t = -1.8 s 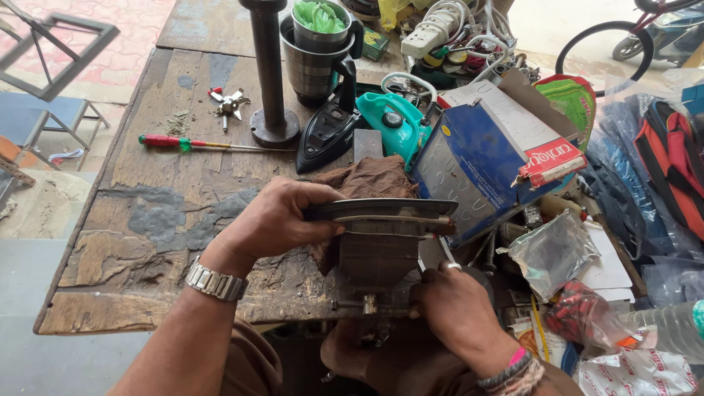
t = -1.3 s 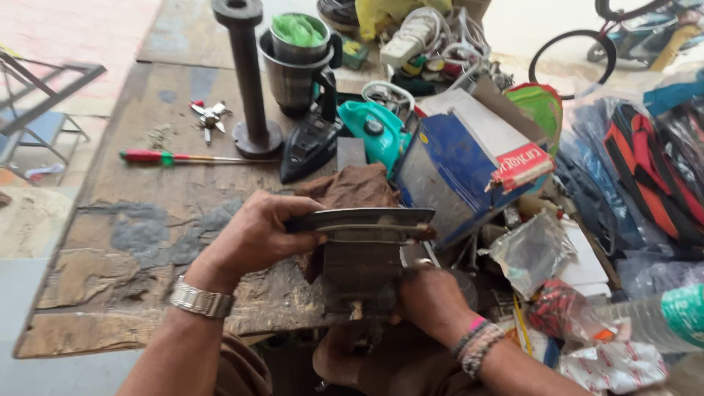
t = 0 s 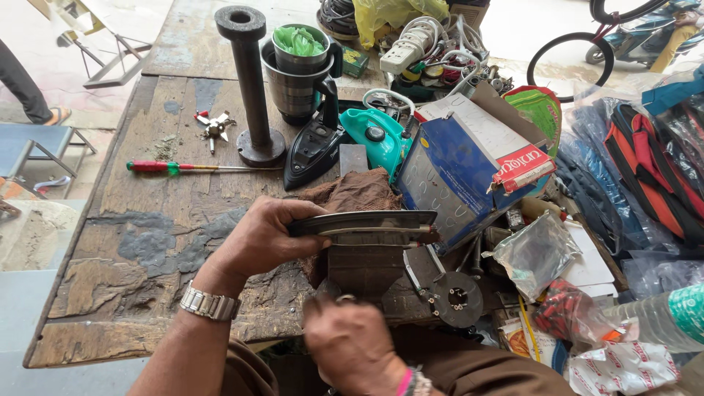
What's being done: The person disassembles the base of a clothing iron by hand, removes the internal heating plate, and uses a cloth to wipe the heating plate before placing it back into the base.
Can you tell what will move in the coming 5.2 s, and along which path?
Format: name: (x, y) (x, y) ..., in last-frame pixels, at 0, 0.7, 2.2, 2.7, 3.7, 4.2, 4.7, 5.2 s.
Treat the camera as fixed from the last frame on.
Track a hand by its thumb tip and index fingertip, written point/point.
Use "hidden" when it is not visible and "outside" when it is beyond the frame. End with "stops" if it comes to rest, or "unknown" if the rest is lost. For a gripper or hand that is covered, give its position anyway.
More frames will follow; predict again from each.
metal iron soleplate with heating element: (361, 225) (363, 225) (387, 223) (392, 213) (378, 223) (367, 227) (345, 229) (358, 230)
steel vise handle rod: (319, 305) (265, 318) hidden hidden hidden hidden hidden (308, 316)
left hand: (326, 245)/(334, 224) (330, 247)/(337, 217) (341, 250)/(350, 223) (341, 257)/(358, 223) (344, 245)/(346, 227) (346, 245)/(350, 225) (327, 240)/(330, 223) (340, 328)/(310, 263)
right hand: (324, 330)/(320, 317) (241, 338)/(257, 316) (325, 312)/(353, 331) (411, 282)/(424, 305) (292, 309)/(299, 302) (279, 275)/(301, 309) (261, 283)/(277, 309) (287, 264)/(291, 266)

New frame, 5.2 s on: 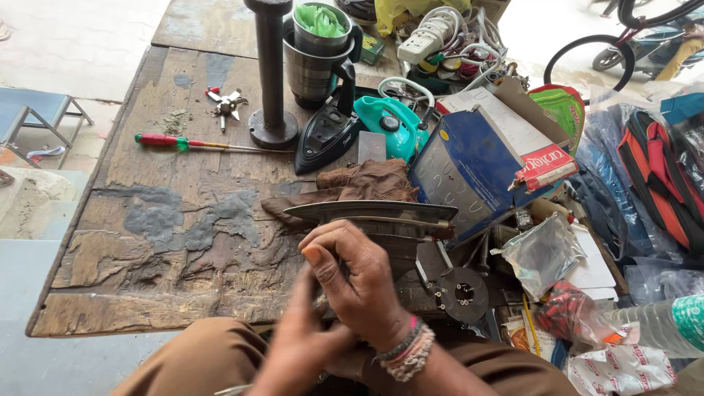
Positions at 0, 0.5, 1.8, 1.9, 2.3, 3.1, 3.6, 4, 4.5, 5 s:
steel vise handle rod: (321, 303) (329, 293) (342, 302) (342, 296) (344, 299) (364, 305) (355, 311) (342, 305) (339, 305) (433, 305)
left hand: (348, 317)/(320, 251) (371, 289)/(358, 269) (310, 304)/(301, 311) (312, 282)/(300, 291) (337, 271)/(335, 262) (379, 304)/(373, 299) (363, 222)/(359, 183) (319, 222)/(271, 188) (241, 218)/(217, 214) (431, 342)/(435, 305)
right hand: (309, 249)/(310, 252) (267, 297)/(275, 264) (383, 302)/(397, 305) (387, 314)/(392, 311) (383, 320)/(383, 301) (384, 321)/(386, 308) (382, 315)/(382, 308) (387, 314)/(385, 308) (389, 312)/(385, 299) (450, 315)/(451, 300)

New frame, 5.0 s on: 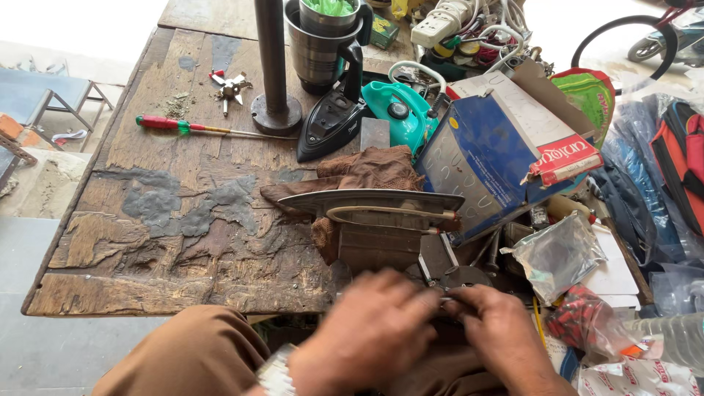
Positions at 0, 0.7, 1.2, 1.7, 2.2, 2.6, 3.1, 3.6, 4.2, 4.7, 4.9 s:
steel vise handle rod: (431, 297) (435, 294) (384, 289) (372, 291) (330, 298) (341, 297) (355, 293) (405, 298) (354, 273) (342, 272) (328, 286)
left hand: (425, 336)/(432, 297) (473, 305)/(444, 298) (416, 282)/(392, 287) (382, 280)/(305, 219) (312, 265)/(289, 242) (353, 293)/(331, 262) (372, 294)/(322, 244) (311, 267)/(292, 251) (360, 296)/(336, 257) (359, 276)/(325, 232) (334, 272)/(328, 246)
right hand: (450, 307)/(452, 292) (509, 264)/(488, 260) (372, 306)/(369, 298) (369, 314)/(376, 310) (379, 312)/(386, 296) (375, 311)/(381, 300) (383, 302)/(386, 285) (455, 284)/(453, 307) (335, 275)/(369, 277) (407, 281)/(410, 272) (380, 317)/(385, 291)

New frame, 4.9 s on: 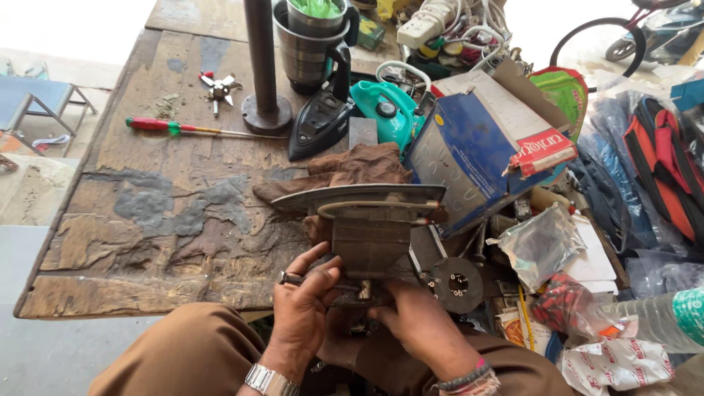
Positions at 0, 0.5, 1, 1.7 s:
left hand: (330, 270)/(324, 245) (330, 303)/(317, 268) (314, 323)/(305, 272) (316, 235)/(311, 215)
right hand: (374, 313)/(379, 288) (376, 305)/(377, 295) (384, 304)/(384, 299) (421, 223)/(422, 205)

